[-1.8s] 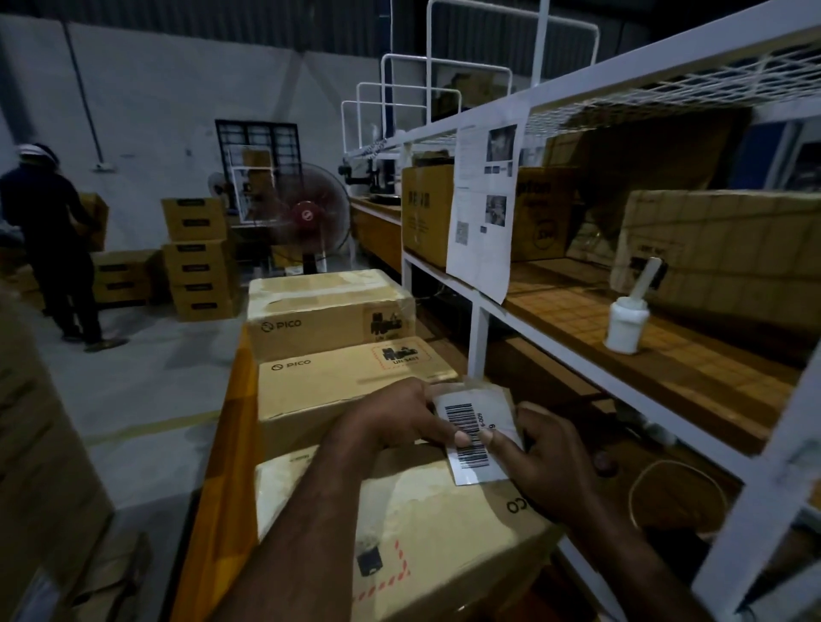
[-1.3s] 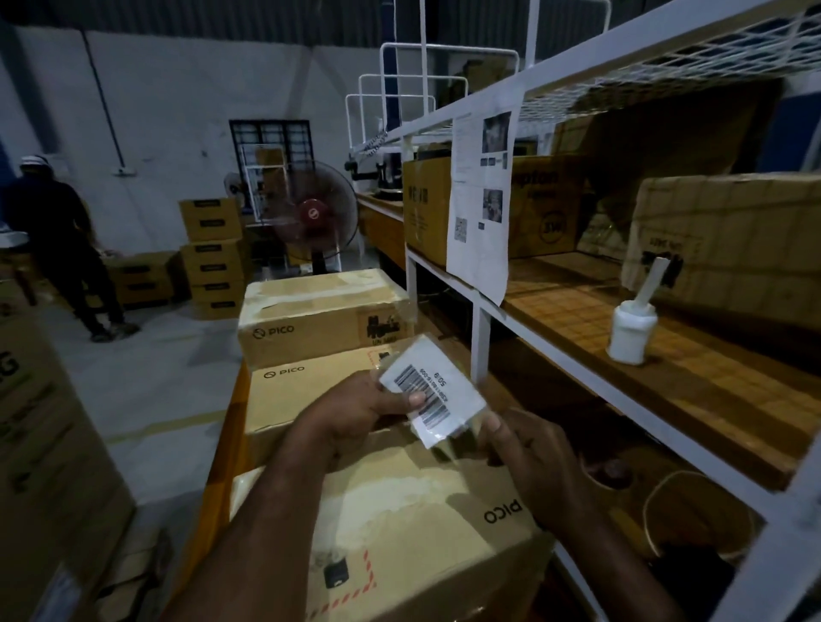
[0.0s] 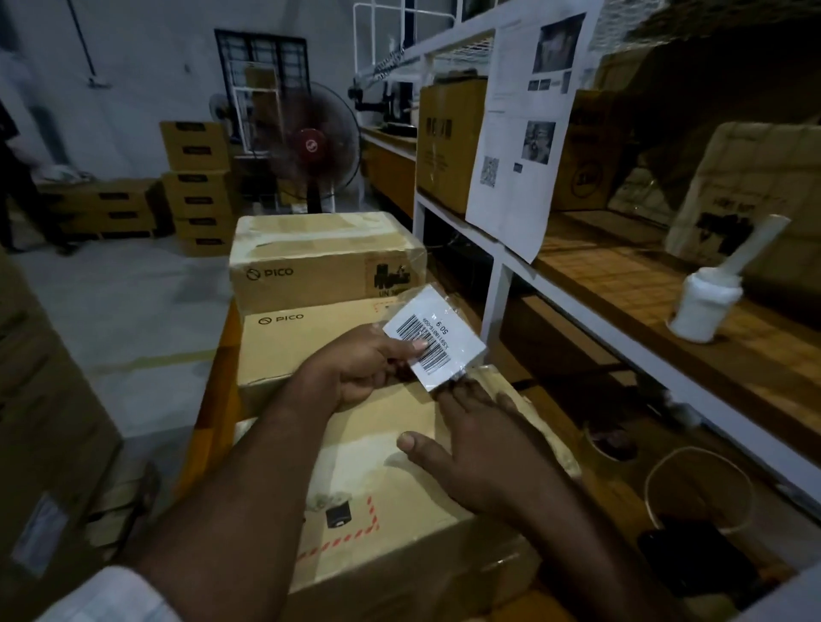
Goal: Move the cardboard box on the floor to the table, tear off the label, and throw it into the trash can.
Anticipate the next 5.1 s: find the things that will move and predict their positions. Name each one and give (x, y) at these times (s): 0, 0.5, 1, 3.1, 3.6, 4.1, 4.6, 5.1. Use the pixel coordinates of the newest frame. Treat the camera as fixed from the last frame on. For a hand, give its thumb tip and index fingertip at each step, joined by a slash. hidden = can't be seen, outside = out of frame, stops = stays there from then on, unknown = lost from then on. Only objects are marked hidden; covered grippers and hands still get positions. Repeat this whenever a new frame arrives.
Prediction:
PICO cardboard box: (398, 494) (398, 494) (398, 494) (398, 494) (392, 468) (383, 425) (394, 255) (379, 285)
white barcode label (50-9): (434, 337) (440, 341) (441, 344) (445, 347) (395, 347) (277, 388) outside (255, 239)
left hand: (426, 350)/(434, 339) (433, 353)/(441, 339) (434, 355)/(442, 334) (434, 357)/(443, 340) (387, 358)/(389, 348) (280, 407)/(268, 368) (97, 64)/outside (243, 254)/(234, 235)
right hand: (403, 434)/(436, 378) (399, 449)/(424, 397) (396, 451)/(424, 385) unknown

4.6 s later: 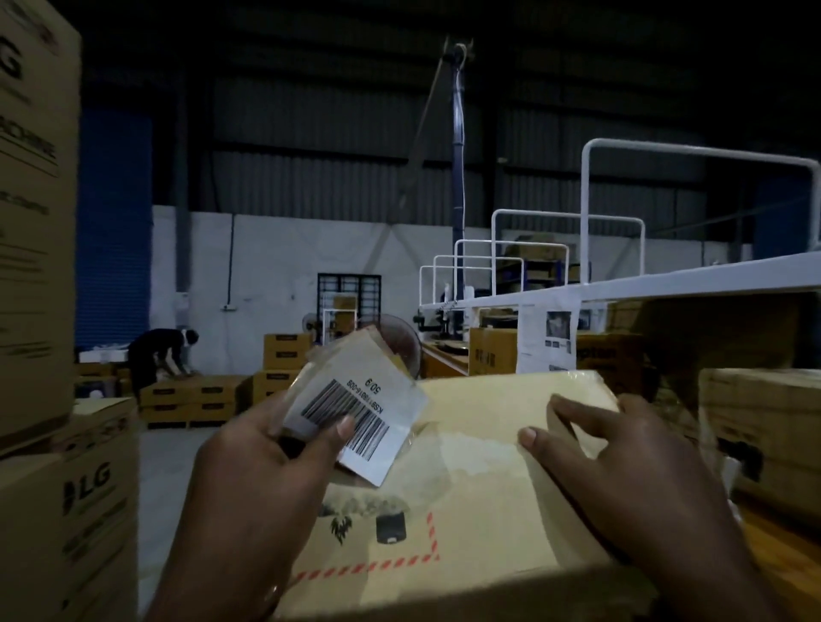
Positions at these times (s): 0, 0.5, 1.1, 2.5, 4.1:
PICO cardboard box: (455, 494) (443, 502) (435, 525) hidden hidden
white barcode label (50-9): (355, 407) (372, 470) (370, 556) hidden hidden
left hand: (352, 420)/(344, 393) (366, 480)/(360, 466) (362, 571)/(348, 567) unknown
right hand: (519, 427)/(546, 390) (503, 498)/(520, 455) (480, 550)/(495, 506) unknown

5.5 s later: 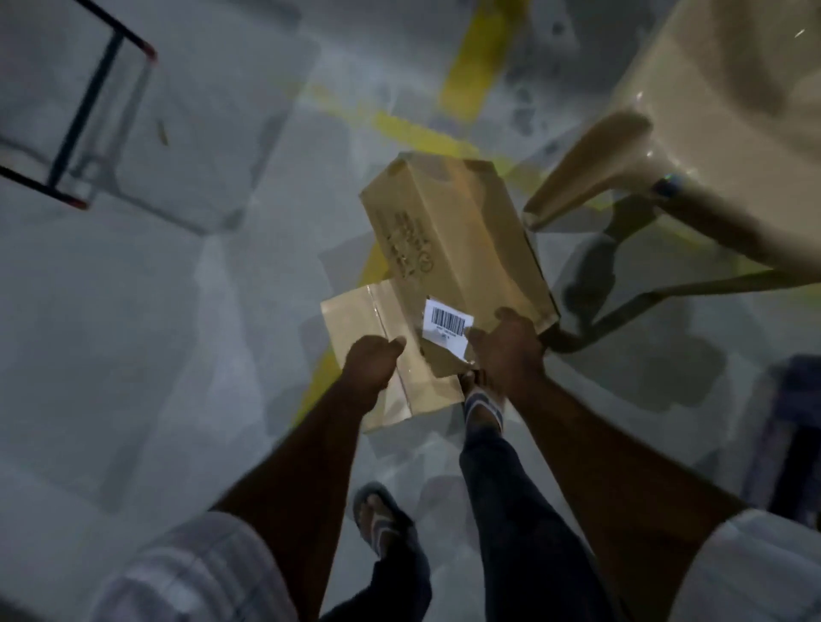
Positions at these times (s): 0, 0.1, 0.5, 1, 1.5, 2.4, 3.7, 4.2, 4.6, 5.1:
long lithium battery cardboard box: (458, 257) (455, 254) (461, 229) (281, 233) hidden hidden hidden hidden hidden hidden
white barcode label (50-4): (446, 327) (446, 327) (483, 298) (359, 329) hidden hidden hidden hidden hidden hidden
left hand: (403, 336)/(393, 356) (420, 317)/(418, 330) (450, 291)/(450, 300) (257, 337)/(285, 384) unknown
right hand: (469, 332)/(494, 320) (469, 319)/(495, 308) (498, 287)/(509, 298) (416, 235)/(437, 304) unknown

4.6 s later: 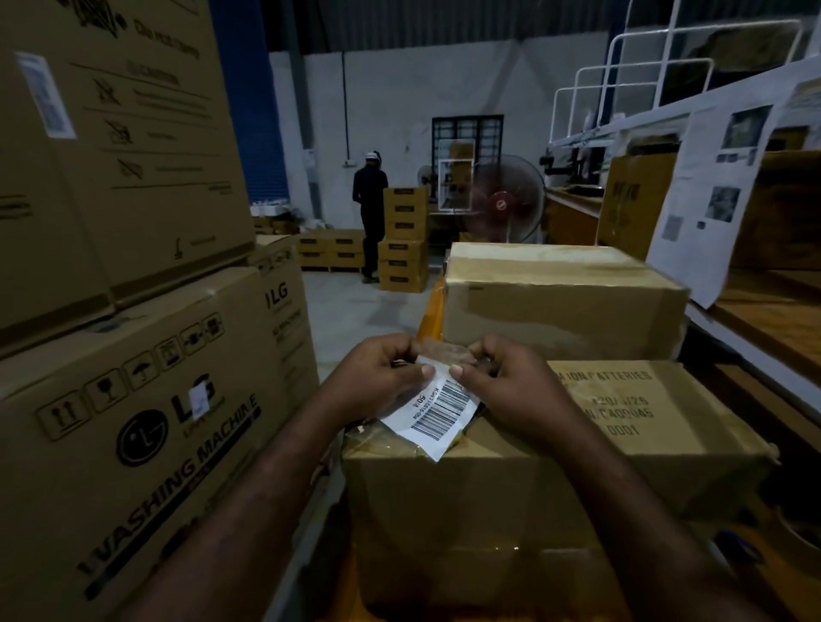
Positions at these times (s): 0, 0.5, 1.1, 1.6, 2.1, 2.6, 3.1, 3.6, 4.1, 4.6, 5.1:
white barcode label (50-4): (430, 408) (434, 406) (435, 399) (438, 390) (436, 384) (437, 376) (427, 335) (438, 317) (440, 313) (423, 308) (421, 308)
left hand: (426, 370)/(429, 371) (430, 377)/(435, 362) (426, 380)/(426, 374) (430, 383)/(432, 363) (429, 381)/(431, 376) (434, 375)/(438, 372) (419, 336)/(421, 335) (419, 304)/(423, 305) (423, 305)/(428, 308) (409, 301)/(415, 306) (405, 304)/(412, 303)
right hand: (450, 369)/(458, 367) (443, 389)/(445, 392) (432, 396)/(436, 383) (439, 394)/(441, 388) (435, 394)/(434, 363) (447, 396)/(443, 383) (493, 313)/(459, 377) (441, 387)/(451, 412) (356, 451)/(395, 373) (385, 389)/(392, 369) (387, 380)/(392, 385)

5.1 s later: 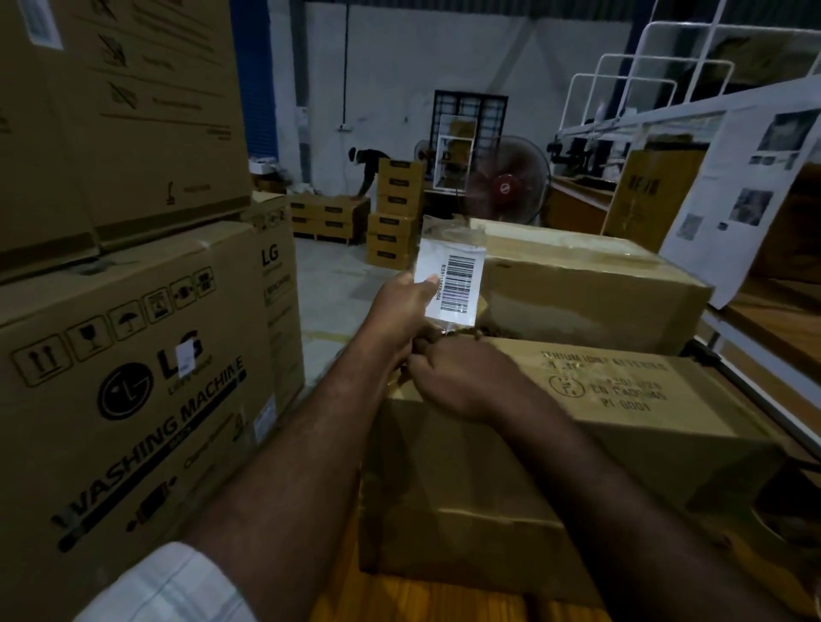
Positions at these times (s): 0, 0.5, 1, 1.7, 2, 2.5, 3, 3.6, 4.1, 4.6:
long lithium battery cardboard box: (558, 455) (558, 455) (558, 455) (558, 455) (558, 455) (558, 455) (569, 456) (549, 416) (556, 396) (546, 395)
white barcode label (50-4): (449, 281) (445, 278) (449, 280) (448, 279) (437, 277) (448, 278) (443, 274) (466, 273) (463, 316) (368, 407)
left hand: (433, 275)/(438, 275) (432, 273)/(437, 276) (435, 275)/(439, 276) (434, 274)/(438, 271) (425, 273)/(432, 272) (435, 273)/(442, 273) (431, 272)/(438, 270) (453, 268)/(461, 273) (454, 312)/(457, 318) (360, 411)/(358, 414)
right hand: (413, 352)/(412, 357) (425, 344)/(439, 364) (438, 345)/(454, 372) (464, 389)/(480, 368) (392, 384)/(429, 382) (435, 381)/(472, 368) (471, 464)/(486, 372) (478, 397)/(493, 324) (478, 370)/(486, 312) (385, 398)/(378, 393)

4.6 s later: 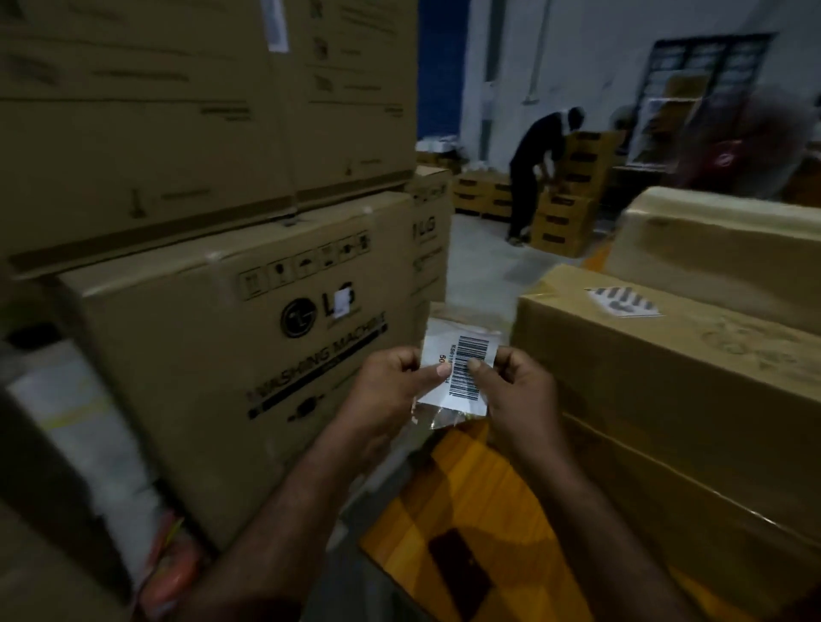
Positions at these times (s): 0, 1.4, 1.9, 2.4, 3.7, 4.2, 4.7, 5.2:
white barcode label (50-4): (458, 365) outside outside outside hidden hidden hidden hidden
left hand: (447, 367)/(448, 369) outside outside outside unknown
right hand: (475, 362)/(471, 356) outside outside outside unknown

